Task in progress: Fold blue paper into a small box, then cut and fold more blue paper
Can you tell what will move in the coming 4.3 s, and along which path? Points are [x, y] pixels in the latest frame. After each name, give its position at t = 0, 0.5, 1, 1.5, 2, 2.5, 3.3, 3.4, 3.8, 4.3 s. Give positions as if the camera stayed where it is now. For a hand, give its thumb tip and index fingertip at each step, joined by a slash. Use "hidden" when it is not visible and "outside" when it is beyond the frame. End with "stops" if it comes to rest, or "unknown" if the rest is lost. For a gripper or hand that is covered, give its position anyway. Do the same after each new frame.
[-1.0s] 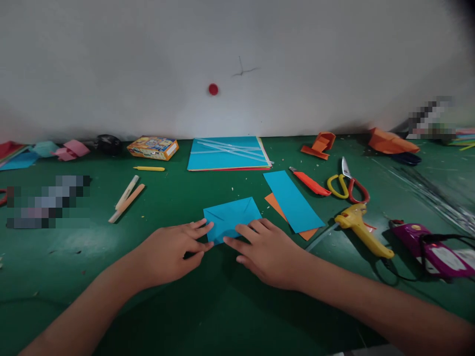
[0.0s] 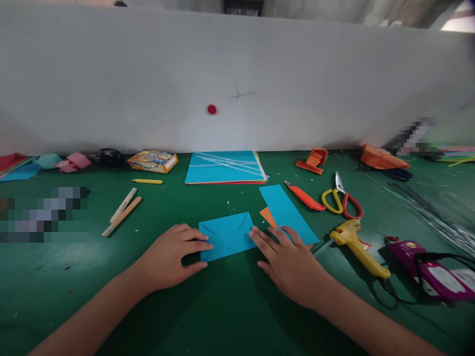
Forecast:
left hand: [203, 260]/[213, 249] [204, 259]/[216, 246] [205, 262]/[227, 253] [199, 260]/[228, 252] [199, 259]/[228, 253] [201, 259]/[227, 253] [212, 258]/[227, 254] [216, 247]/[222, 249] [220, 233]/[225, 219] [221, 235]/[225, 217]
right hand: [260, 259]/[248, 235] [261, 255]/[250, 237] [263, 256]/[246, 237] [247, 271]/[233, 249] [248, 271]/[234, 248] [257, 267]/[238, 251] [248, 258]/[239, 246] [246, 256]/[239, 249] [249, 244]/[239, 244] [245, 244]/[232, 210]

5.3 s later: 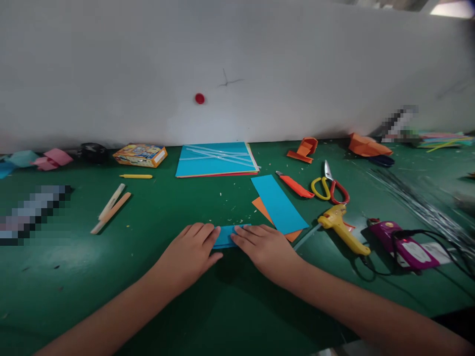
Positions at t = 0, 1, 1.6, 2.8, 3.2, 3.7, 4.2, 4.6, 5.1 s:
folded blue paper square: [226, 236] [226, 239] [225, 239] [225, 237] [223, 233] [221, 222] [221, 227] [222, 228] [222, 231]
left hand: [220, 249]/[221, 232] [219, 277]/[221, 235] [217, 279]/[218, 238] [203, 231]/[212, 219] [201, 231]/[216, 225] [201, 224]/[208, 215] [198, 229]/[204, 218] [196, 233]/[208, 222] [201, 240]/[213, 225]
right hand: [244, 247]/[230, 238] [216, 268]/[212, 232] [240, 265]/[236, 229] [243, 224]/[232, 213] [236, 236]/[226, 227] [246, 231]/[229, 233] [254, 236]/[237, 239] [251, 237]/[229, 231] [255, 242]/[228, 232]

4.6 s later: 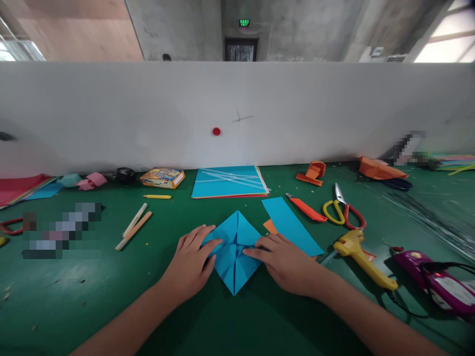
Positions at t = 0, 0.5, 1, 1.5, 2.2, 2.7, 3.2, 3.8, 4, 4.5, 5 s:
folded blue paper square: [236, 249] [236, 252] [244, 263] [244, 260] [238, 252] [237, 251] [235, 253] stops
left hand: [211, 253]/[222, 242] [216, 260]/[227, 245] [227, 303]/[239, 270] [229, 296]/[238, 274] [226, 279]/[236, 272] [219, 259]/[227, 256] [217, 255]/[221, 243] [217, 264]/[221, 252] [217, 263]/[221, 250] [215, 270]/[227, 265] [218, 297]/[235, 269]
right hand: [266, 260]/[243, 253] [269, 265]/[242, 254] [267, 265]/[250, 259] [260, 297]/[245, 259] [264, 276]/[247, 269] [264, 257]/[252, 251] [259, 256]/[248, 246] [258, 261]/[247, 245] [258, 264]/[248, 249] [258, 270]/[251, 259] [261, 271]/[251, 256]

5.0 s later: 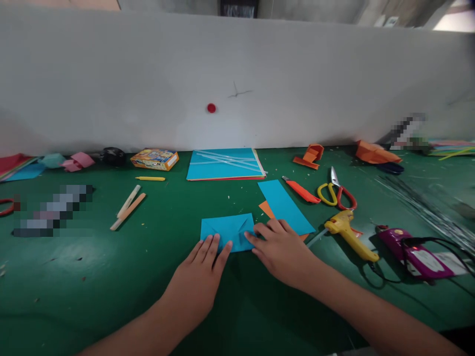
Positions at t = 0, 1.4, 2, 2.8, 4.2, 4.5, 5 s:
folded blue paper square: [229, 233] [228, 234] [228, 237] [225, 240] [230, 218] stops
left hand: [213, 271]/[229, 247] [202, 251]/[207, 240] [205, 259]/[216, 250] [206, 270]/[216, 269] [213, 266]/[225, 233] [213, 264]/[225, 233] unknown
right hand: [254, 248]/[245, 235] [256, 247]/[244, 232] [258, 246]/[245, 233] [256, 245]/[243, 232] [259, 229]/[247, 217] stops

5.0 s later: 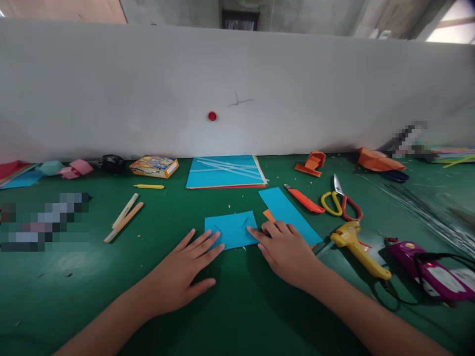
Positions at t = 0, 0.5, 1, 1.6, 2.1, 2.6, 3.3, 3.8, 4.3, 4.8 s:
right hand: [261, 242]/[248, 228] [262, 243]/[249, 229] [228, 288]/[223, 250] [255, 280]/[248, 242] [256, 276]/[248, 241] [249, 267]/[237, 240] [249, 267]/[236, 240] [249, 268]/[237, 240] [249, 272]/[236, 246] [263, 249]/[250, 242]

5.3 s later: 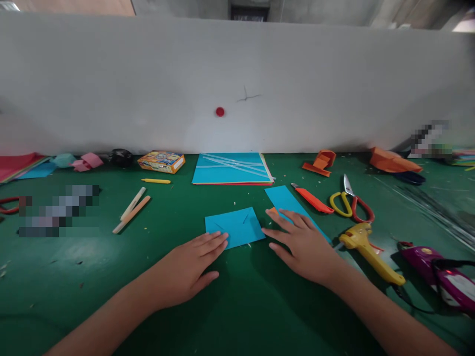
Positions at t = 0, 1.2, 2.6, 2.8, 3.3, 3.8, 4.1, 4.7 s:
folded blue paper square: [234, 228] [232, 229] [233, 254] [230, 259] [225, 258] [227, 249] [225, 256] [230, 263]
left hand: [217, 271]/[234, 244] [202, 257]/[218, 253] [213, 260]/[221, 262] [214, 260]/[223, 245] [209, 255]/[221, 228] [210, 244]/[211, 245] [208, 248]/[211, 252] [198, 266]/[216, 255]
right hand: [271, 244]/[259, 230] [259, 257]/[247, 235] [262, 282]/[244, 271] [257, 286]/[240, 269] [248, 255]/[227, 237] [245, 228]/[234, 225] [248, 242]/[240, 243] [258, 267]/[245, 259]

